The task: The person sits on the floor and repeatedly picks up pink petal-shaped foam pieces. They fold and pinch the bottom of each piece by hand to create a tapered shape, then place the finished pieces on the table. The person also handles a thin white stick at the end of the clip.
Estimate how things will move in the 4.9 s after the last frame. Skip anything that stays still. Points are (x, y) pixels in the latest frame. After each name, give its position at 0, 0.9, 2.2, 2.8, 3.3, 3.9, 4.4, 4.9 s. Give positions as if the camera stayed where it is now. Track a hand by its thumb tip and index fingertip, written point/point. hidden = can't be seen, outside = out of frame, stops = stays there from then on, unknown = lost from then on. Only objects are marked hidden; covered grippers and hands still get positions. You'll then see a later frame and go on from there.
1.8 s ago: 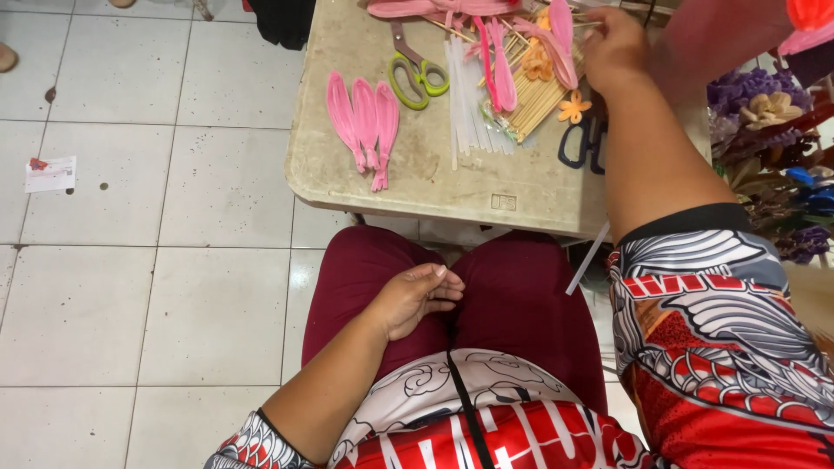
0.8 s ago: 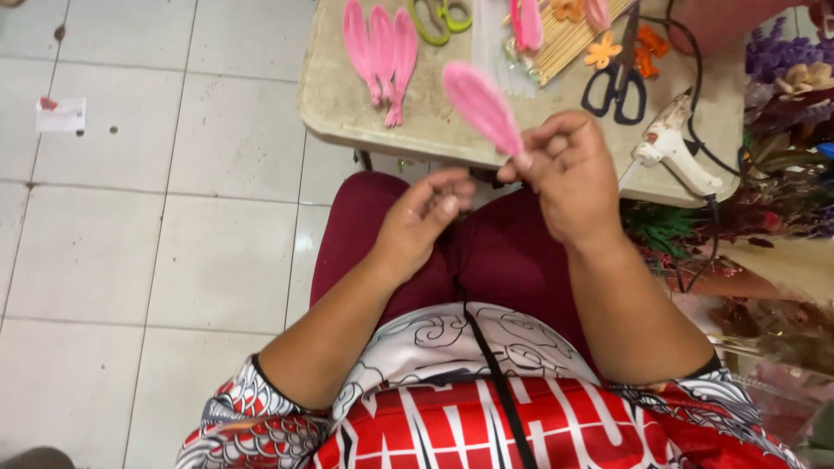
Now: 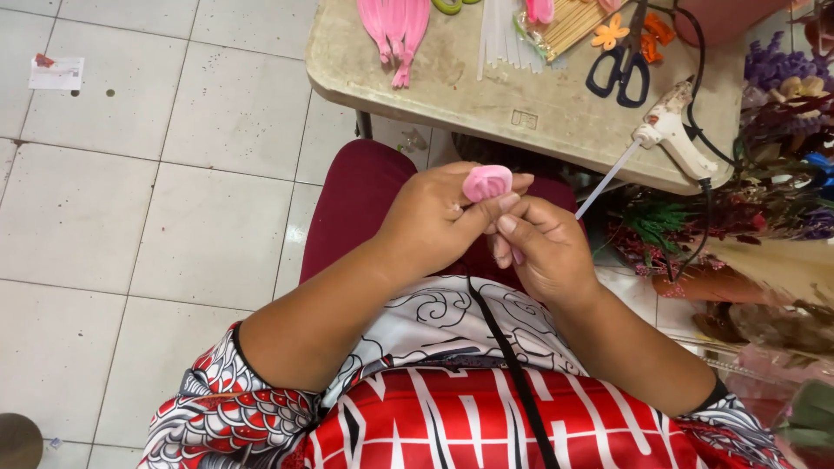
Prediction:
pink petal piece: (489, 186) (477, 192) (462, 188) (472, 185) (473, 186) (476, 190) (470, 196) (455, 195)
left hand: (519, 192)/(520, 191) (504, 183)/(518, 175) (502, 225)/(512, 225) (351, 142)/(450, 99) (439, 150)/(491, 151) (463, 144)/(512, 166) (466, 131)/(495, 177) (440, 121)/(464, 176)
right hand: (502, 218)/(493, 226) (501, 231)/(484, 241) (492, 229)/(479, 244) (494, 224)/(478, 230) (484, 228)/(501, 214) (480, 227)/(463, 243) (474, 226)/(468, 260) (468, 228)/(456, 255)

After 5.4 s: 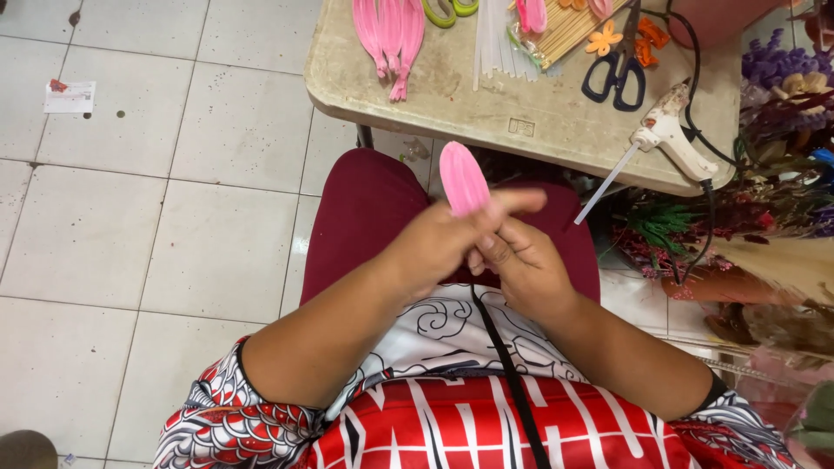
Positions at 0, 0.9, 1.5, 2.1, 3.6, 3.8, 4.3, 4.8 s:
pink petal piece: (464, 182) (457, 211) (451, 211) (463, 199) (471, 185) (467, 179) (450, 180) (458, 181)
left hand: (487, 190)/(529, 195) (426, 157)/(507, 161) (419, 140)/(503, 160) (401, 137)/(486, 142) (451, 180)/(483, 180) (489, 208)/(495, 214) (477, 214)/(485, 212) (478, 213)/(485, 221)
right hand: (480, 232)/(459, 245) (482, 254)/(470, 256) (481, 248)/(471, 251) (489, 243)/(474, 246) (487, 232)/(474, 238) (485, 231)/(473, 232) (477, 241)/(473, 250) (469, 251)/(470, 262)

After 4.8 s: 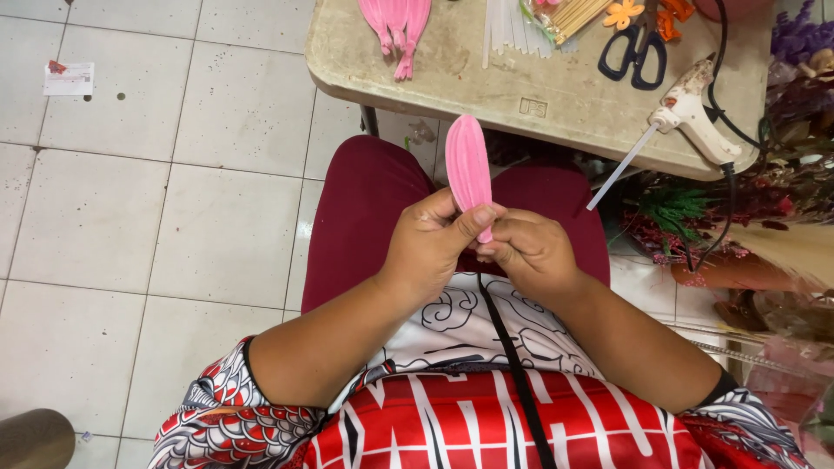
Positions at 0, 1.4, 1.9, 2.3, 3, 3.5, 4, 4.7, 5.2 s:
pink petal piece: (468, 167) (472, 193) (471, 208) (442, 229) (452, 199) (453, 98) outside outside outside
left hand: (489, 201)/(496, 209) (497, 194)/(524, 211) (497, 210)/(541, 183) (439, 164)/(533, 209) (463, 163)/(515, 210) (365, 120)/(420, 120) (428, 170)/(452, 180) stops
right hand: (478, 240)/(479, 251) (485, 239)/(478, 242) (480, 245)/(462, 252) (480, 248)/(466, 249) (483, 238)/(466, 237) (459, 148)/(469, 141) (436, 33)/(455, 39) (462, 17)/outside (548, 5)/outside

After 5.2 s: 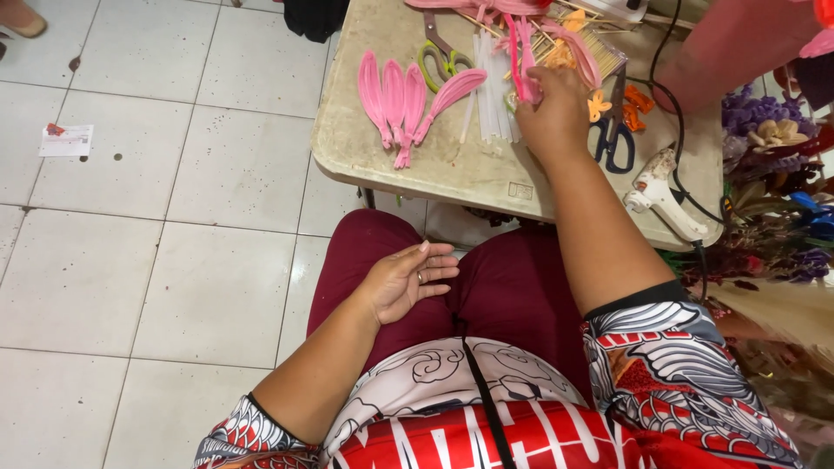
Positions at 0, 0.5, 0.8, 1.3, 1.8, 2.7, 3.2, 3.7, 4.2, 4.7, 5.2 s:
pink petal piece: (529, 68) (552, 59) (610, 80) (513, 209) (521, 225) (522, 241) (518, 259) (408, 248) (425, 242) (454, 271) (457, 267)
left hand: (428, 244)/(450, 247) (427, 243)/(447, 247) (434, 242)/(445, 235) (495, 265)/(490, 254) (492, 260)/(491, 257) (496, 287)/(483, 280) (495, 311)/(478, 311) (473, 266)/(469, 245) (461, 259)/(472, 242) (456, 264)/(484, 258) (452, 253)/(494, 235)
right hand: (531, 97)/(533, 70) (574, 79)/(570, 75) (668, 79)/(671, 80) (545, 180)/(542, 162) (529, 214)/(536, 190) (506, 257)/(489, 261) (503, 267)/(480, 278) (466, 280)/(462, 245) (468, 282)/(463, 274) (485, 284)/(478, 285) (483, 293)/(473, 294)

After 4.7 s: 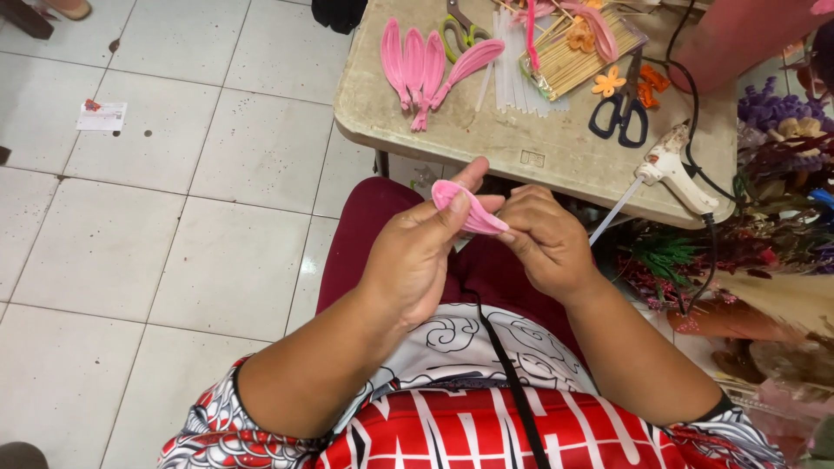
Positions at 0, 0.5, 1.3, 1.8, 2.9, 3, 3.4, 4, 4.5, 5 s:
pink petal piece: (467, 210) (469, 206) (449, 215) (494, 195) (484, 202) (474, 200) (490, 194) (493, 162) (499, 166) (488, 184)
left hand: (469, 199)/(496, 198) (466, 189)/(506, 181) (509, 235)/(536, 204) (277, 128)/(361, 51) (479, 226)/(499, 172) (523, 240)/(542, 219) (408, 138)/(453, 119) (516, 218)/(513, 225) (514, 220)/(512, 234) (520, 237)/(525, 223)
right hand: (495, 229)/(489, 233) (493, 237)/(483, 241) (499, 254)/(476, 246) (516, 237)/(502, 236) (505, 248)/(489, 247) (502, 251)/(487, 249) (503, 242)/(487, 240) (518, 223)/(500, 244) (504, 233)/(494, 254) (504, 240)/(482, 238)

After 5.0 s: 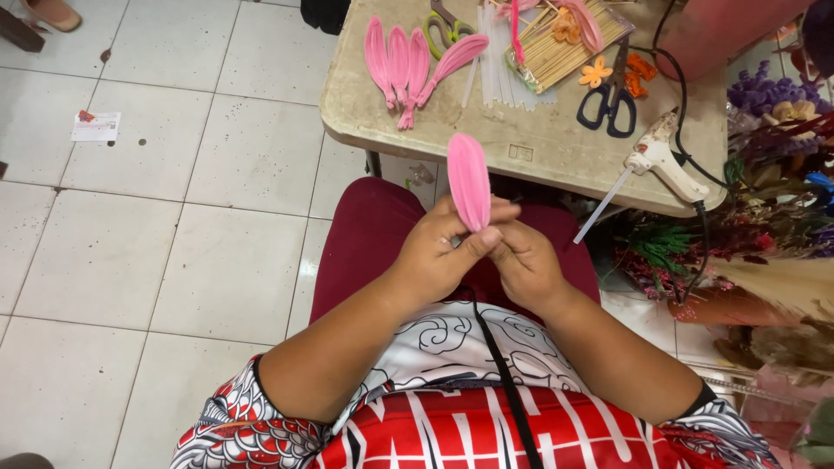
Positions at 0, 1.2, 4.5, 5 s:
pink petal piece: (469, 182) (462, 207) (476, 69) (476, 69)
left hand: (501, 234)/(506, 220) (385, 153)/(418, 128) unknown
right hand: (488, 237)/(467, 237) (488, 242)/(477, 245) (478, 241)/(481, 239) (489, 243)/(488, 237)

